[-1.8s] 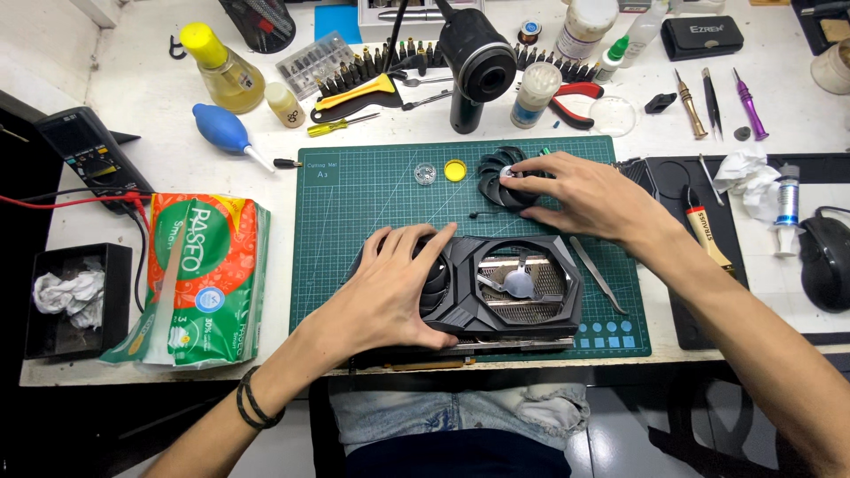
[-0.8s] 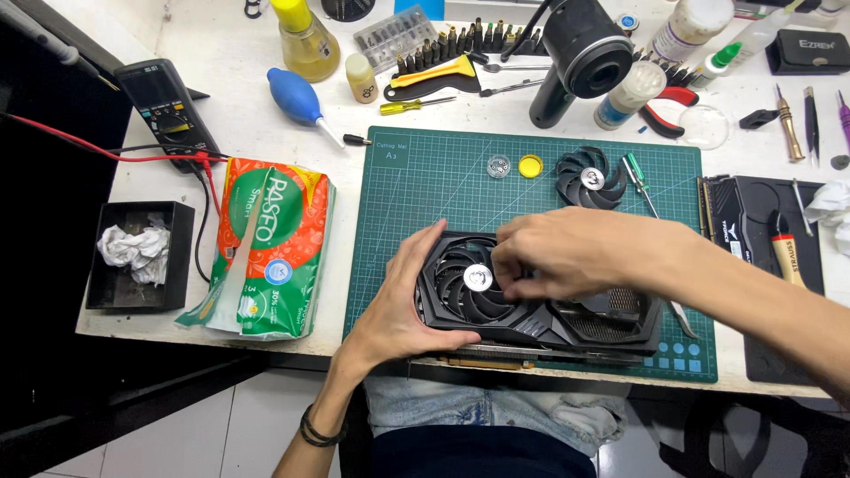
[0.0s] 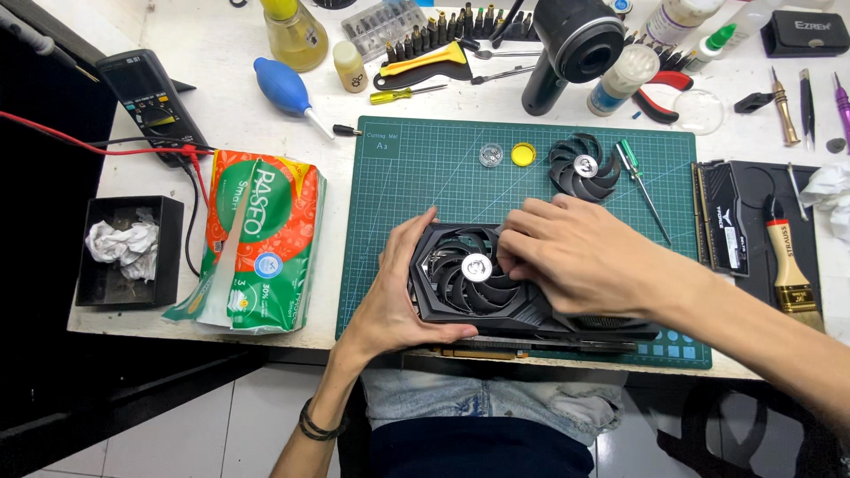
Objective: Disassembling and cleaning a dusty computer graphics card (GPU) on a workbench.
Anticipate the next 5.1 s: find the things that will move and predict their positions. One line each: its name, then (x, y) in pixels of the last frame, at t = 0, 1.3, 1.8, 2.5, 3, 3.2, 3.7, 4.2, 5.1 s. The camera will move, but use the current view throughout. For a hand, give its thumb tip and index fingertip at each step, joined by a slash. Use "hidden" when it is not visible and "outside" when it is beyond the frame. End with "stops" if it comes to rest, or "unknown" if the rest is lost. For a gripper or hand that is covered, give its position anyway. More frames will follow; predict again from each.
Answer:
black GPU fan shroud: (531, 281) (560, 230) (559, 218) (556, 220) (555, 217) (552, 213) (549, 211) (553, 206) (547, 203)
left hand: (475, 344)/(436, 211) (484, 205)/(439, 240) (484, 182)/(450, 235) (485, 181)/(460, 226) (482, 169)/(424, 224) (480, 162)/(424, 225) (480, 163)/(434, 236) (420, 191)/(441, 181) (457, 219)/(441, 185)
right hand: (515, 276)/(523, 270) (508, 214)/(527, 232) (514, 198)/(512, 220) (511, 193)/(529, 215) (577, 171)/(565, 200) (605, 212)/(594, 175) (610, 194)/(607, 163) (657, 226)/(696, 176) (653, 239)/(683, 201)

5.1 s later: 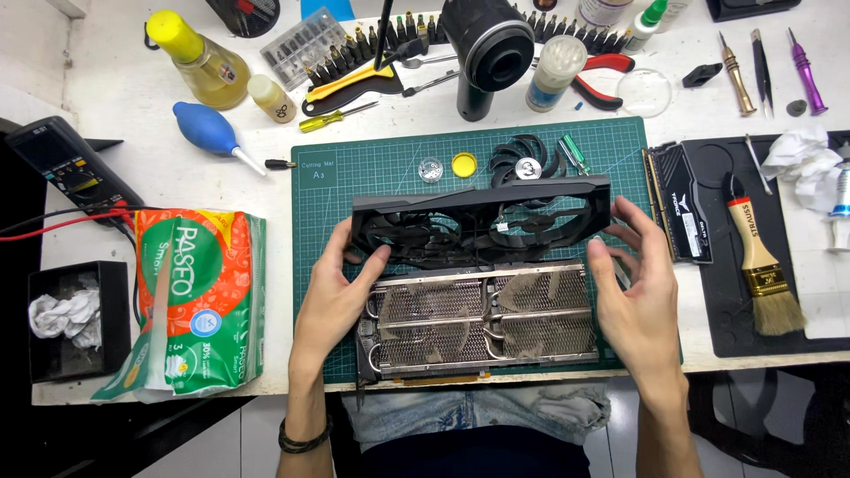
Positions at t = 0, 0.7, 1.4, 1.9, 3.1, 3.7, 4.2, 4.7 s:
black GPU fan shroud: (481, 220) (482, 219) (484, 230) (486, 224) (478, 230) (499, 299) (487, 262) (488, 252)
graphics card body with heatsink: (478, 320) (478, 320) (478, 320) (478, 316) (471, 332) (454, 366) (467, 340) (473, 335)
left hand: (390, 250)/(373, 214) (380, 246)/(383, 229) (379, 251)/(382, 235) (379, 250)/(379, 240) (354, 272)/(345, 245) (331, 325)/(329, 305) (345, 280)/(348, 264) (369, 263)/(371, 243)
right hand: (594, 245)/(622, 201) (596, 224)/(609, 191) (598, 275)/(621, 230) (546, 290)/(575, 249) (532, 367)/(549, 271) (557, 369)/(571, 337) (534, 379)/(549, 281) (533, 387)/(542, 272)

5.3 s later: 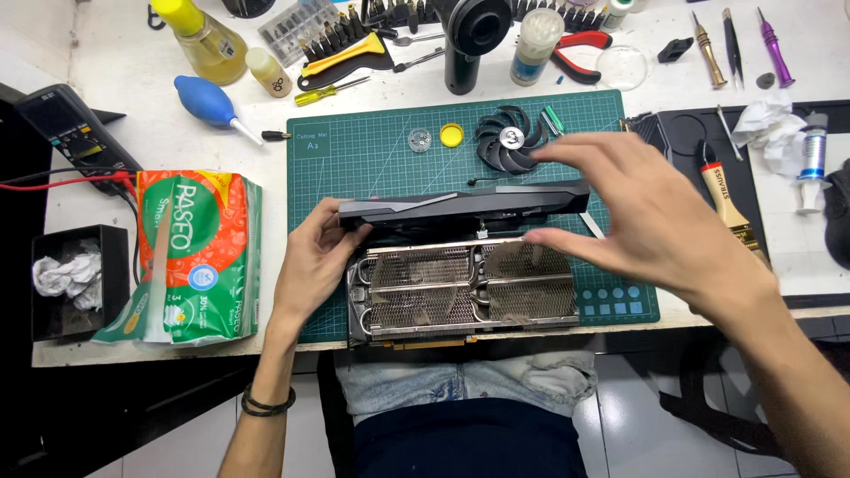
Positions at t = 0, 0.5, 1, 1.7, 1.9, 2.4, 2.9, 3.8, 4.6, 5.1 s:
black GPU fan shroud: (465, 211) (455, 236) (470, 271) (470, 268) (469, 275) (472, 279) (425, 279) (406, 261) (402, 254) (404, 251)
graphics card body with heatsink: (464, 288) (464, 288) (464, 288) (464, 288) (460, 324) (455, 332) (402, 327) (397, 292) (358, 291) (369, 288)
left hand: (367, 225)/(369, 208) (329, 339)/(315, 314) (437, 369)/(440, 360) (425, 346)/(439, 349) (439, 336)/(453, 341) (439, 315)/(458, 340) (375, 248)/(352, 260) (412, 206)/(384, 207) (398, 204)/(380, 205) (436, 314)/(372, 186)
right hand: (538, 242)/(543, 155) (511, 264)/(484, 221) (528, 333)/(496, 309) (476, 249)/(478, 214) (442, 255)/(480, 240) (429, 269)/(474, 244) (407, 258)/(463, 266) (426, 268)/(430, 287) (441, 243)/(423, 289) (475, 275)/(444, 279)

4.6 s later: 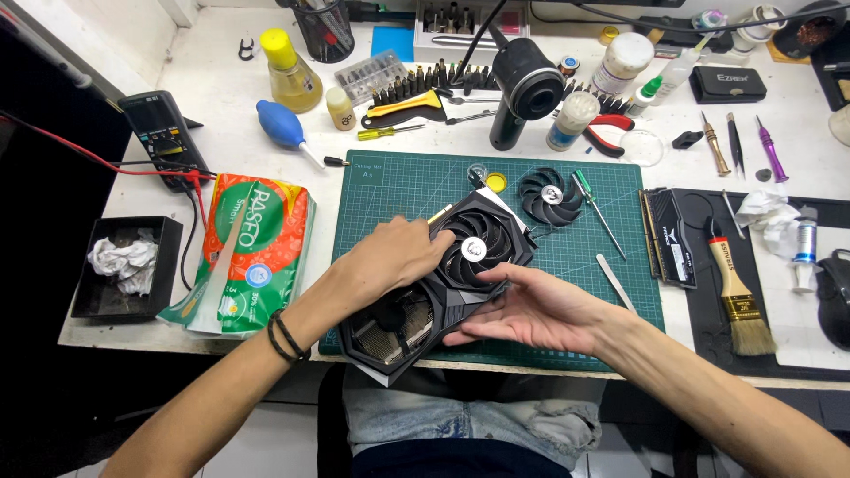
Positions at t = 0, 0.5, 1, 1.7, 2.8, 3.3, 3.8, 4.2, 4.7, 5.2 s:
black GPU fan shroud: (436, 281) (439, 279) (436, 278) (422, 250) (407, 247) stops
graphics card body with heatsink: (430, 293) (439, 292) (441, 300) (446, 282) (437, 274) stops
silver curved tweezers: (616, 284) (616, 284) (616, 284) (611, 293) (449, 296) (464, 292) (469, 293) (513, 316) (450, 284) (417, 291)
left hand: (439, 237)/(416, 237) (460, 342)/(419, 218) (455, 339)/(421, 220) (428, 298)/(409, 217) (414, 288)/(405, 218) stops
right hand: (478, 274)/(451, 316) (502, 308)/(468, 311) (505, 316)/(472, 307) (607, 311)/(622, 297) (452, 297)/(459, 290) (480, 298)/(479, 294) (487, 308)/(481, 296) (541, 337)/(515, 284) (477, 297)/(464, 281) (455, 293)/(443, 273)

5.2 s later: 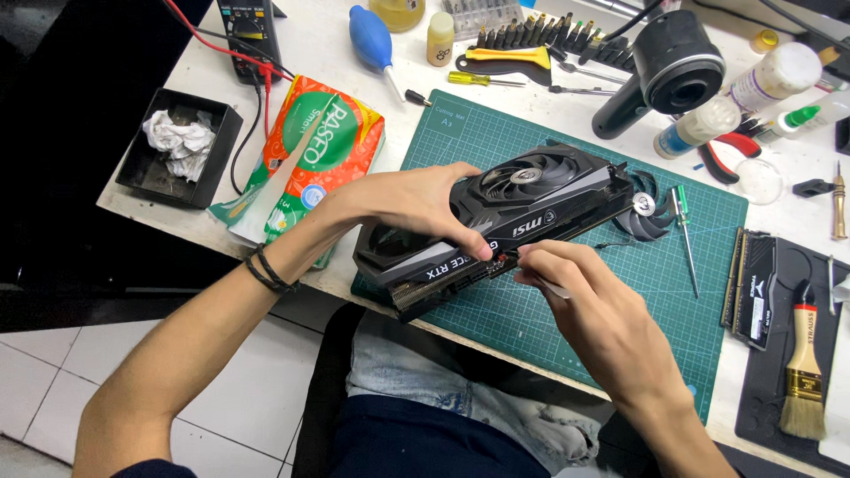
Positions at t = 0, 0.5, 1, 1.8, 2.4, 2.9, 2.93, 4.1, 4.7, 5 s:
silver curved tweezers: (547, 280) (507, 261) (524, 257) (480, 256) (518, 261) (544, 292) (546, 294) (528, 297) (551, 297) (532, 302)
left hand: (489, 257)/(489, 187) (485, 255)/(488, 187) (487, 254)/(484, 175) (474, 245)/(478, 174) (479, 243)/(479, 175) (482, 238)/(475, 173) (482, 238)/(476, 174) (490, 243)/(485, 176) (484, 237)/(480, 177) (488, 247)/(482, 178)
right hand: (533, 281)/(528, 256) (540, 284)/(499, 252) (524, 253)/(509, 249) (562, 278)/(482, 232) (531, 254)/(497, 250) (527, 248)/(505, 266) (524, 249)/(504, 267) (501, 269)/(500, 271) (531, 264)/(514, 270) (527, 268)/(501, 269)

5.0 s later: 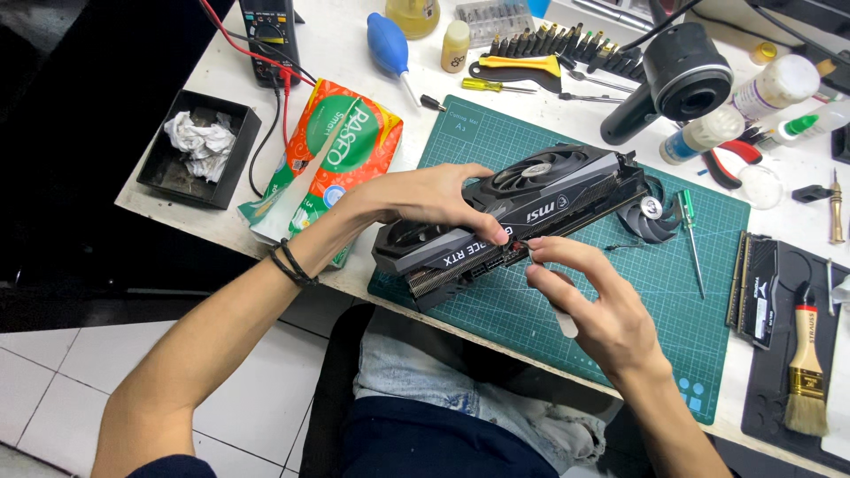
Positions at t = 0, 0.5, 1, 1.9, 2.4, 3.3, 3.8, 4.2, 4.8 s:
silver curved tweezers: (555, 301) (533, 282) (533, 235) (478, 252) (549, 270) (563, 288) (634, 254) (516, 262) (509, 249)
left hand: (514, 248)/(500, 182) (502, 242)/(495, 181) (503, 239)/(494, 178) (495, 226)/(498, 188) (495, 236)/(490, 181) (503, 239)/(490, 180) (501, 233)/(494, 185) (505, 233)/(503, 189) (495, 222)/(489, 183)
right hand: (550, 269)/(526, 269) (579, 288)/(517, 260) (543, 261)/(518, 242) (546, 274)/(485, 227) (559, 256)/(520, 261) (545, 251)/(534, 261) (605, 256)/(589, 251) (528, 258)/(506, 236) (520, 254)/(520, 228)

